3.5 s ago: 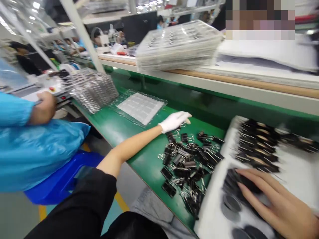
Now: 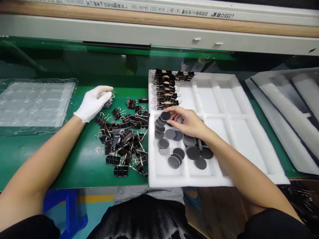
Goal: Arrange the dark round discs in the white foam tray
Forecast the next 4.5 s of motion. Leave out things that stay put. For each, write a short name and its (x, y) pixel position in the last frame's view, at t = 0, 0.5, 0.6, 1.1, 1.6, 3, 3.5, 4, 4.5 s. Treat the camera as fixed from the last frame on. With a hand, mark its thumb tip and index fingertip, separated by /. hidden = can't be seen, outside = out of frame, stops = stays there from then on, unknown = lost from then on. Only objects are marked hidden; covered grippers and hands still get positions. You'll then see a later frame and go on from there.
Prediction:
black binder clip: (108, 103) (109, 103) (110, 104) (110, 103) (109, 104) (109, 102) (109, 102) (107, 90) (104, 98)
left hand: (113, 94)/(112, 90) (113, 95)/(113, 91) (113, 95)/(113, 91) (112, 95)/(113, 91) (113, 94)/(113, 92) (113, 94)/(113, 91) (113, 94)/(113, 91) (117, 96)/(110, 83) (119, 103)/(114, 101)

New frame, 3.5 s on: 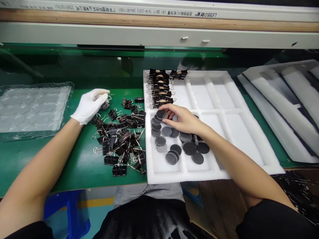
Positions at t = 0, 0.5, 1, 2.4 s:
dark round disc: (161, 114) (161, 114) (160, 115) (170, 122)
black binder clip: (105, 104) (102, 92) (99, 100) hidden
left hand: (109, 96)/(109, 93) (112, 98)/(106, 85) (114, 103)/(110, 102) (102, 79)/(120, 90)
right hand: (163, 120)/(158, 111) (163, 120)/(158, 112) (163, 120)/(158, 112) (194, 98)/(176, 100)

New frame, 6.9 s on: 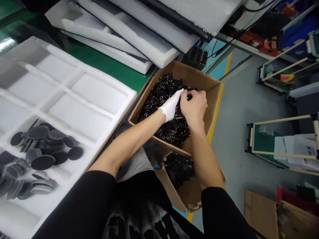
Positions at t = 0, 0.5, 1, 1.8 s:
handful of black binder clips: (188, 96) (196, 90) hidden outside
left hand: (184, 86)/(192, 93) (184, 76)/(185, 79) unknown
right hand: (186, 91)/(185, 96) (188, 79)/(181, 79) unknown

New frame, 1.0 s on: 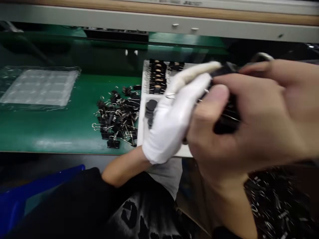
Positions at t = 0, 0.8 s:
handful of black binder clips: (224, 100) (117, 98)
left hand: (204, 75)/(231, 69) (114, 102)/(120, 88)
right hand: (213, 85)/(199, 79) (123, 94)/(123, 83)

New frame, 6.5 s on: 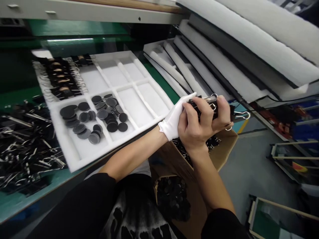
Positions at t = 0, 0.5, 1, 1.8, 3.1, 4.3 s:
dark round disc: (84, 106) (84, 106) (84, 106) hidden (76, 107) (74, 107)
handful of black binder clips: (212, 110) (19, 84) outside (3, 140) stops
left hand: (220, 126)/(213, 114) (63, 84)/(11, 62) unknown
right hand: (185, 108)/(179, 105) outside outside (21, 117)/(19, 111) (78, 111)/(71, 100) (81, 109)/(68, 103)

